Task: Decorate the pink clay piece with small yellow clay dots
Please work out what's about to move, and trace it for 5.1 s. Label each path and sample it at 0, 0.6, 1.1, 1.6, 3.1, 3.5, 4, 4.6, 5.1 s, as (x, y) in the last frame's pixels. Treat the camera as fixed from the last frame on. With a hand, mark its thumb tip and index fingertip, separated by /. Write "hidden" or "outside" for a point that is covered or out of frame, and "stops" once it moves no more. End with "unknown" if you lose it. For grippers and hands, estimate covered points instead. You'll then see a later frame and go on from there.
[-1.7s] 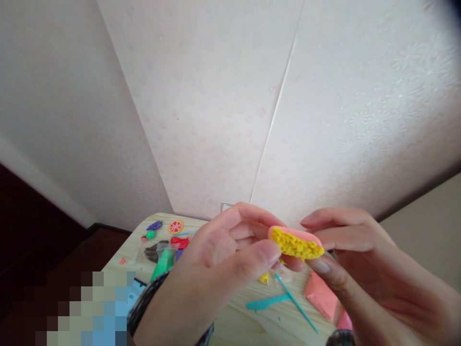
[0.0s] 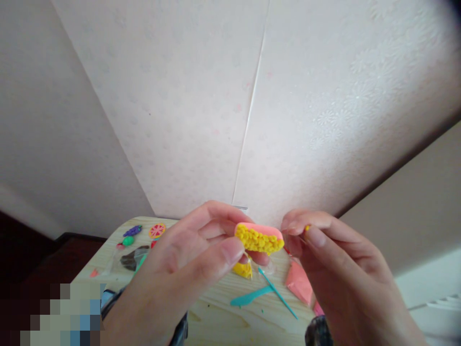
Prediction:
pink clay piece with yellow dots: (259, 238) (259, 238) (259, 237) (270, 247) (277, 256) (277, 260) (276, 258) (268, 247) (268, 246)
left hand: (249, 232)/(251, 228) (252, 232)/(252, 228) (253, 234)/(254, 231) (268, 247)/(264, 242) (276, 262)/(273, 252) (274, 265)/(275, 253) (274, 263)/(273, 254) (268, 247)/(265, 244) (269, 245)/(266, 243)
right hand: (301, 230)/(289, 241) (313, 226)/(294, 252) (301, 241)/(298, 250) (323, 249)/(312, 254) (315, 254)/(295, 239) (306, 256)/(294, 245) (306, 250)/(294, 240) (291, 235)/(279, 230) (270, 245)/(272, 258)

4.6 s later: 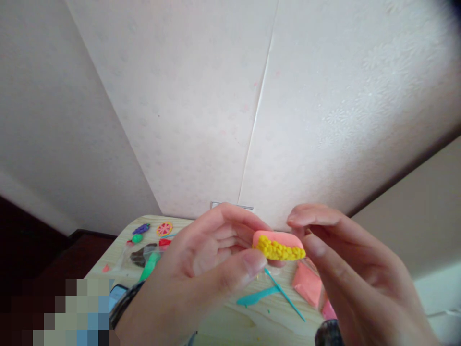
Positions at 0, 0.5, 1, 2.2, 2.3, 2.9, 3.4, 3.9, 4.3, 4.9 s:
pink clay piece with yellow dots: (279, 246) (278, 246) (285, 244) (275, 242) (273, 251) (263, 240) (258, 244) (255, 244) (258, 245) (257, 249)
left hand: (279, 246)/(275, 244) (279, 245)/(277, 243) (281, 247)/(278, 242) (270, 246)/(269, 239) (268, 244)/(269, 241) (254, 239)/(256, 232) (252, 241)/(253, 233) (248, 241)/(249, 233) (251, 242)/(251, 234) (250, 243)/(251, 239)
right hand: (300, 236)/(289, 230) (279, 245)/(282, 258) (267, 237)/(275, 256) (281, 238)/(280, 249) (282, 237)/(279, 247) (320, 224)/(308, 237) (323, 213)/(297, 225) (322, 226)/(310, 245) (347, 241)/(331, 259) (344, 228)/(316, 245)

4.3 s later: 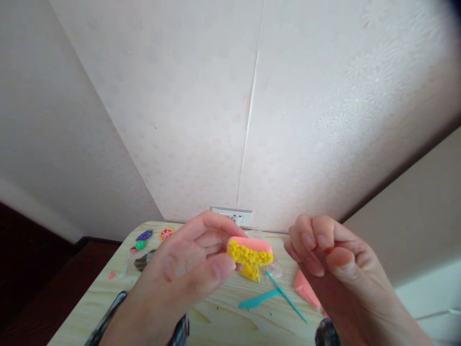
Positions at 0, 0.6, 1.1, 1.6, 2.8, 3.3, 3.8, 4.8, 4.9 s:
pink clay piece with yellow dots: (250, 252) (249, 256) (249, 255) (252, 254) (268, 255) (268, 261) (268, 261) (261, 252) (259, 252)
left hand: (243, 250)/(244, 242) (242, 251)/(243, 246) (238, 249)/(243, 247) (248, 257)/(249, 247) (266, 265)/(265, 250) (270, 274)/(269, 254) (271, 268)/(271, 254) (249, 247)/(256, 244) (246, 243)/(253, 239)
right hand: (331, 247)/(321, 262) (331, 233)/(306, 250) (320, 218)/(309, 251) (339, 234)/(321, 271) unknown

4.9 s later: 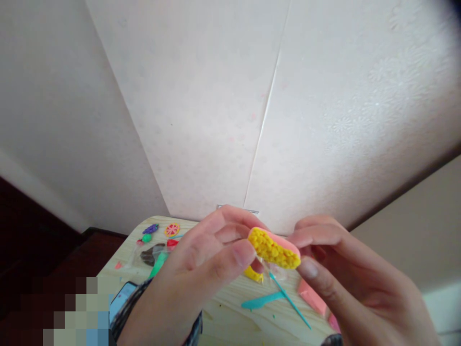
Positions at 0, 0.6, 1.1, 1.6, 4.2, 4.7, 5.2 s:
pink clay piece with yellow dots: (274, 249) (285, 261) (281, 259) (281, 262) (273, 259) (278, 260) (282, 262)
left hand: (263, 238)/(269, 236) (274, 250)/(281, 255) (270, 250)/(278, 249) (273, 247)/(278, 252) (276, 255)/(278, 238) (291, 290)/(288, 238) (299, 294)/(291, 237)
right hand: (290, 253)/(284, 252) (292, 252)/(293, 266) (296, 250)/(289, 259) (294, 252)/(294, 265) unknown

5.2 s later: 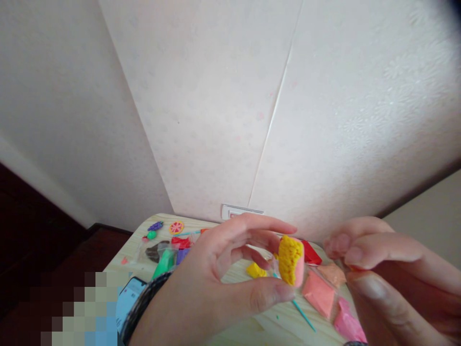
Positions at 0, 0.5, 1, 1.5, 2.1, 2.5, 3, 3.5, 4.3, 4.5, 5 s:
pink clay piece with yellow dots: (292, 261) (299, 267) (301, 271) (303, 272) (304, 275) (310, 288) (300, 269) (283, 253) stops
left hand: (310, 295)/(301, 236) (306, 288)/(305, 242) (305, 291)/(321, 248) (314, 296)/(313, 243) (311, 299)/(313, 244) (321, 315)/(322, 254) (302, 277)/(303, 238) (288, 254)/(285, 249) (287, 251)/(285, 249) (283, 248)/(283, 247) (288, 243)/(283, 246)

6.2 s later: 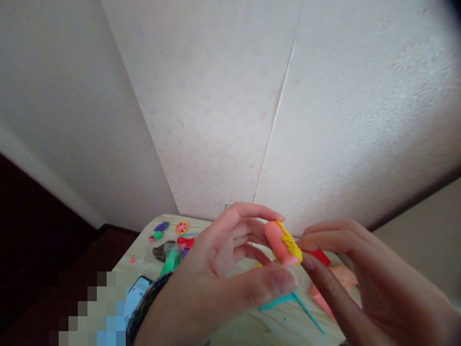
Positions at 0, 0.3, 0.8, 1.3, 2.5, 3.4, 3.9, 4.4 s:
pink clay piece with yellow dots: (283, 244) (278, 245) (277, 245) (278, 247) (273, 244) stops
left hand: (312, 272)/(285, 226) (314, 264)/(288, 228) (296, 263)/(285, 228) (297, 269)/(287, 229) (291, 264)/(283, 229) (296, 263)/(284, 231) (292, 264)/(284, 231) (292, 261)/(282, 228)
right hand: (304, 259)/(297, 262) (300, 257)/(292, 258) (315, 250)/(306, 254) (318, 246)/(317, 241) (342, 252)/(306, 243) (365, 241)/(331, 283) (332, 249)/(321, 255) (329, 244)/(320, 247)

